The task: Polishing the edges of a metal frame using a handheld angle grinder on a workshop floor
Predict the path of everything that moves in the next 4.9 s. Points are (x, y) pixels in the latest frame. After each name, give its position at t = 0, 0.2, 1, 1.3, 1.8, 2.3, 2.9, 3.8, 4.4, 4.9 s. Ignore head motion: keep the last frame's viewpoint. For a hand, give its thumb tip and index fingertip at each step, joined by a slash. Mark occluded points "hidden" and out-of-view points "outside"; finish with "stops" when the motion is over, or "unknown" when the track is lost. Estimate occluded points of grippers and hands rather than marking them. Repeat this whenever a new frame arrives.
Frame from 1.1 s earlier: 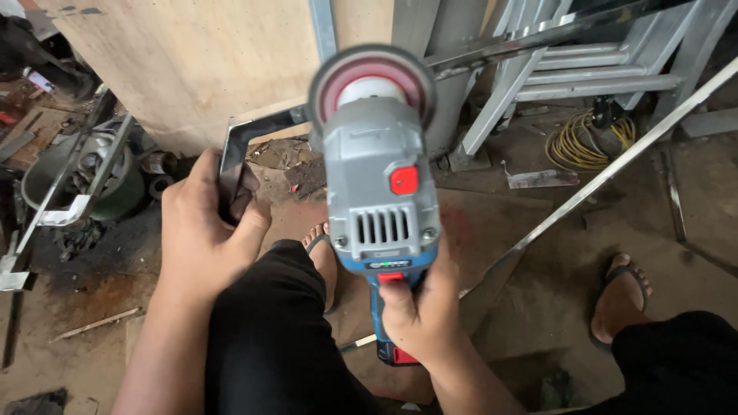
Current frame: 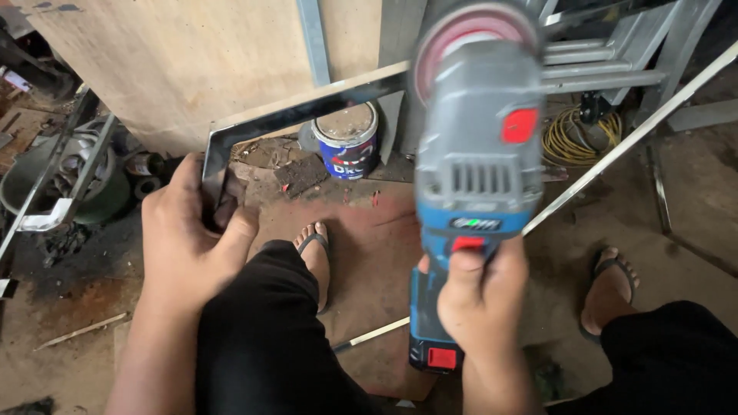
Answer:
left hand: (245, 203)/(217, 209) (243, 206)/(221, 209) (251, 203)/(231, 202) (245, 199)/(235, 196) (245, 200)/(219, 210) (239, 202)/(219, 197) (228, 195)/(208, 192) (234, 195)/(212, 191) (230, 196)/(211, 192) (197, 186)/(176, 197)
right hand: (464, 251)/(458, 236) (440, 257)/(438, 236) (581, 182)/(530, 192) (615, 153)/(622, 154) (675, 157)/(682, 152) (618, 173)/(651, 151) (573, 161)/(607, 160) (557, 175)/(569, 196) (554, 176)/(572, 192) (680, 108)/(701, 116)

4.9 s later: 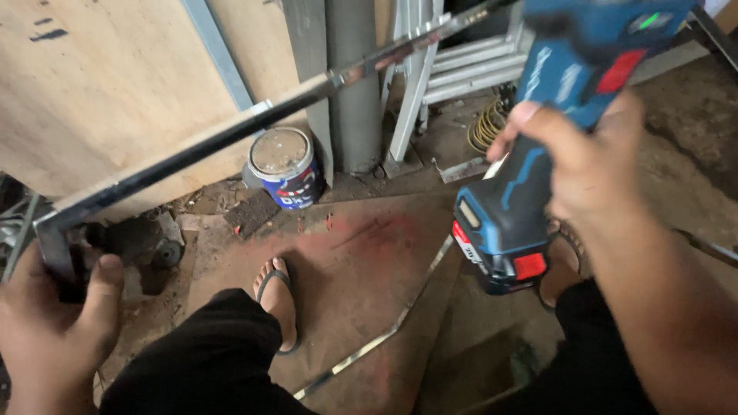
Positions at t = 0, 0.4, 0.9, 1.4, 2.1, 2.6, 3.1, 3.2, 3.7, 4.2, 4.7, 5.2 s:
left hand: (108, 256)/(87, 272) (86, 274)/(63, 287) (72, 295)/(47, 297) (83, 299)/(56, 295) (93, 292)/(58, 302) (92, 295)/(44, 316) (96, 291)/(53, 302) (91, 294)/(36, 324) (88, 296)/(48, 306) (92, 294)/(53, 305) (98, 286)/(72, 302) (104, 287)/(74, 303)
right hand: (515, 104)/(533, 108) (518, 131)/(546, 102) (441, 186)/(444, 217) (423, 195)/(432, 212) (404, 207)/(418, 202) (381, 223)/(394, 209) (379, 219)/(394, 213) (392, 205)/(407, 203) (410, 198)/(426, 192) (414, 197)/(431, 190) (398, 202)/(415, 212) (411, 200)/(417, 228)

